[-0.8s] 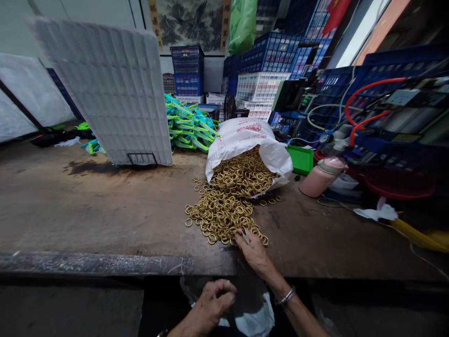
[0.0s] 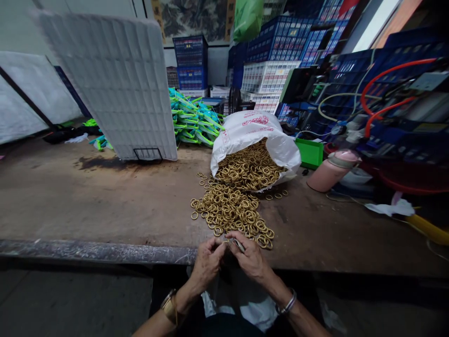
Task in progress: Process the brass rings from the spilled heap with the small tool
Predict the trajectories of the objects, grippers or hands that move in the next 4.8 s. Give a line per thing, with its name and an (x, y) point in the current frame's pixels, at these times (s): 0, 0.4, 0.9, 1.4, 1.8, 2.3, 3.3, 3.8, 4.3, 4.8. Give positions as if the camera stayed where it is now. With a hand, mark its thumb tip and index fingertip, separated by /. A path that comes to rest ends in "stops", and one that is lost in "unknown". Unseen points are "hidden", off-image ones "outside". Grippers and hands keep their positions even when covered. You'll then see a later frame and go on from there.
small white-handled blade tool: (238, 244) (242, 241) (237, 242) (235, 249) (229, 252) (227, 252) (231, 241) (229, 244) stops
brass ring: (226, 242) (226, 243) (222, 244) (222, 247) (221, 247) (221, 246) (218, 249) (217, 254) (215, 253) (216, 251)
left hand: (228, 244)/(225, 252) (224, 242)/(223, 249) (225, 245)/(225, 252) (224, 248)/(223, 253) (225, 248)/(221, 254) (224, 248)/(219, 256) (214, 248)/(216, 255) (213, 248)/(214, 260) (213, 250)/(214, 253) (214, 249)/(215, 255)
right hand: (230, 242)/(225, 239) (233, 237)/(229, 235) (226, 240)/(229, 248) (231, 248)/(227, 252) (236, 258)/(226, 255) (233, 256)/(226, 254) (217, 243)/(218, 255) (215, 249)/(215, 254) (219, 246)/(216, 248) (218, 245)/(217, 250)

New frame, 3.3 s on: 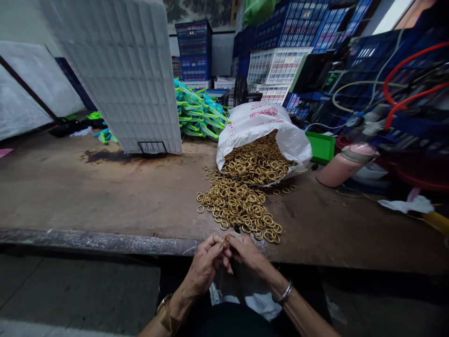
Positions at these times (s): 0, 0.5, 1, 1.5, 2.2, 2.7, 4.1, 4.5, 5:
small white-handled blade tool: (239, 235) (237, 238) (237, 241) (237, 240) (239, 237) (232, 251) (225, 228) (246, 226) (240, 232)
brass ring: (226, 242) (225, 248) (223, 246) (224, 244) (226, 249) (225, 247) (209, 261) (211, 260) hidden
brass ring: hidden hidden hidden hidden hidden hidden hidden (238, 225) (228, 246)
left hand: (223, 241)/(225, 248) (222, 242)/(223, 253) (221, 243)/(222, 246) (222, 242)/(223, 248) (227, 249)/(227, 256) (226, 248)/(225, 257) (214, 245)/(219, 247) (220, 240)/(221, 241) (227, 245)/(232, 240)
right hand: (225, 236)/(226, 248) (223, 242)/(222, 247) (227, 240)/(223, 242) (226, 238)/(225, 243) (228, 236)/(229, 244) (235, 255)/(228, 253) (235, 231)/(228, 229) (235, 221)/(238, 230) (227, 237)/(234, 243)

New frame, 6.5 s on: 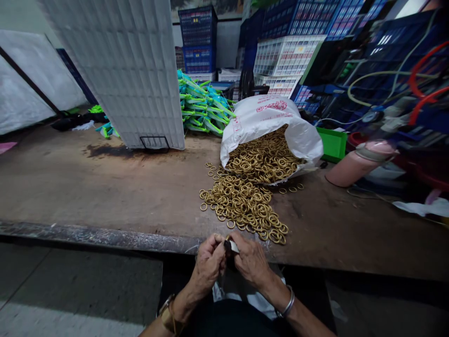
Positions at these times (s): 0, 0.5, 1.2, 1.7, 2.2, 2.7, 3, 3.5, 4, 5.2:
small white-handled blade tool: (232, 246) (230, 246) (232, 248) (230, 229) (230, 235) (238, 230) (242, 229) (242, 229) (240, 232) (240, 238)
brass ring: (227, 241) (225, 241) (224, 245) (214, 261) hidden hidden hidden hidden hidden hidden
brass ring: hidden hidden hidden hidden hidden (232, 229) (229, 233) (228, 235) (228, 238) (226, 244)
bunch of brass rings: hidden hidden hidden (210, 269) (210, 267) (214, 255) hidden hidden hidden hidden
left hand: (226, 242)/(225, 248) (224, 243)/(222, 251) (225, 251)/(225, 261) (215, 241)/(218, 252) (218, 246)/(218, 254) (221, 237)/(220, 246) (228, 233)/(227, 231) (228, 234)/(223, 238) (228, 240)/(228, 247) (225, 242)/(226, 258)
right hand: (239, 250)/(229, 246) (238, 249)/(229, 246) (238, 252)/(230, 251) (238, 232)/(233, 228) (239, 236)/(232, 235) (237, 231)/(234, 234) (230, 232)/(234, 239) (231, 230)/(233, 238) (227, 233)/(231, 239) (227, 236)/(231, 245)

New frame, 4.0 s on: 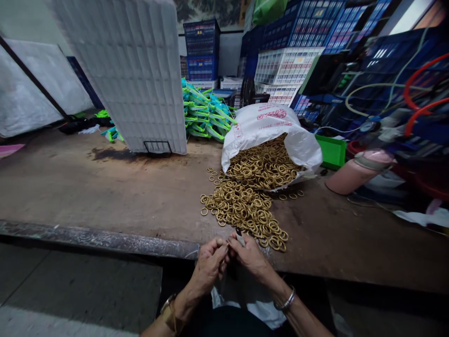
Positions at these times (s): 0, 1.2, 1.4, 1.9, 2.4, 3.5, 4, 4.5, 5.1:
small white-handled blade tool: (240, 238) (240, 243) (241, 241) (232, 251) (231, 251) (243, 215) (243, 215) (250, 212) (244, 229)
brass ring: hidden hidden hidden hidden hidden hidden hidden (245, 207) (229, 227)
left hand: (228, 246)/(228, 253) (226, 248)/(226, 263) (225, 247)/(225, 261) stops
right hand: (227, 238)/(231, 245) (227, 242)/(231, 251) (231, 240)/(231, 249) (239, 257)/(228, 252) (237, 256)/(228, 253) (254, 220)/(245, 209) (253, 220)/(243, 216) (249, 214)/(244, 213) (230, 227)/(233, 233)

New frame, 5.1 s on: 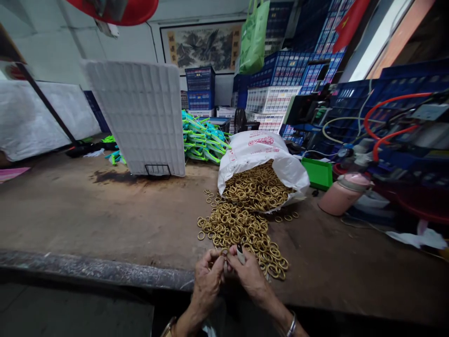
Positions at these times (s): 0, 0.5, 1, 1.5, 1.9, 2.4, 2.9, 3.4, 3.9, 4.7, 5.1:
small white-handled blade tool: (241, 255) (236, 259) (237, 261) (230, 270) (229, 270) (231, 266) (242, 231) (247, 228) (241, 254) (236, 258) (233, 266)
brass ring: (225, 253) (226, 261) (226, 265) (224, 264) (223, 265) (226, 273) hidden hidden hidden hidden hidden
left hand: (225, 255)/(225, 261) (227, 265)/(228, 272) (225, 265)/(225, 274) (225, 265)/(221, 274) (224, 267)/(220, 277) (227, 278)/(224, 292) (216, 269)/(218, 281) (221, 271)/(219, 277) (224, 254)/(224, 254) (223, 261)/(223, 271) (224, 261)/(223, 271)
right hand: (226, 253)/(229, 259) (227, 254)/(232, 267) (228, 256)/(231, 267) (237, 276)/(227, 274) (239, 276)/(229, 273) (241, 270)/(234, 268) (245, 233)/(244, 232) (245, 231)/(243, 232) (227, 253)/(226, 256) (225, 254)/(226, 264) (234, 269)/(227, 268)

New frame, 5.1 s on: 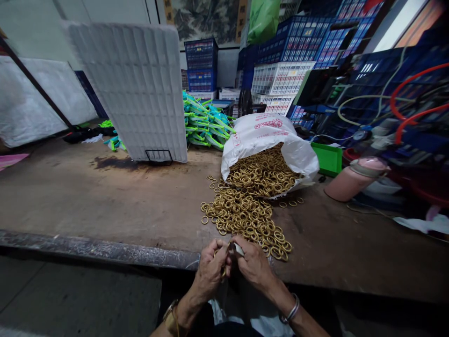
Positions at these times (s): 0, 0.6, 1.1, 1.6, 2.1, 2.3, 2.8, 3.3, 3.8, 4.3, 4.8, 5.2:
small white-handled blade tool: (237, 248) (233, 251) (245, 223) (244, 226) (253, 234) (249, 238) (240, 241) (243, 243) (233, 251) (247, 235) (237, 221) (250, 227)
brass ring: (230, 246) (228, 247) (226, 257) hidden hidden hidden hidden hidden hidden hidden hidden hidden
brass ring: hidden hidden hidden hidden (239, 237) (231, 242) (228, 244) (229, 247) (227, 246) (231, 255) hidden hidden
left hand: (230, 244)/(228, 253) (228, 247)/(227, 256) (223, 247)/(227, 259) (224, 249)/(224, 257) (227, 239)/(229, 238) (228, 242)/(230, 245) (230, 248)/(231, 254) (225, 245)/(228, 258) (228, 246)/(226, 255) (229, 254)/(232, 265) (224, 251)/(228, 252) (227, 245)/(227, 253)
right hand: (238, 251)/(231, 250) (240, 255)/(232, 252) (247, 225)/(247, 226) (249, 226)/(247, 228) (239, 233)/(241, 240) (235, 239)/(237, 245) (230, 238)/(235, 248) (233, 240)/(234, 250) (241, 257)/(230, 252) (253, 239)/(246, 235) (243, 224)/(240, 223) (242, 224)/(239, 228)

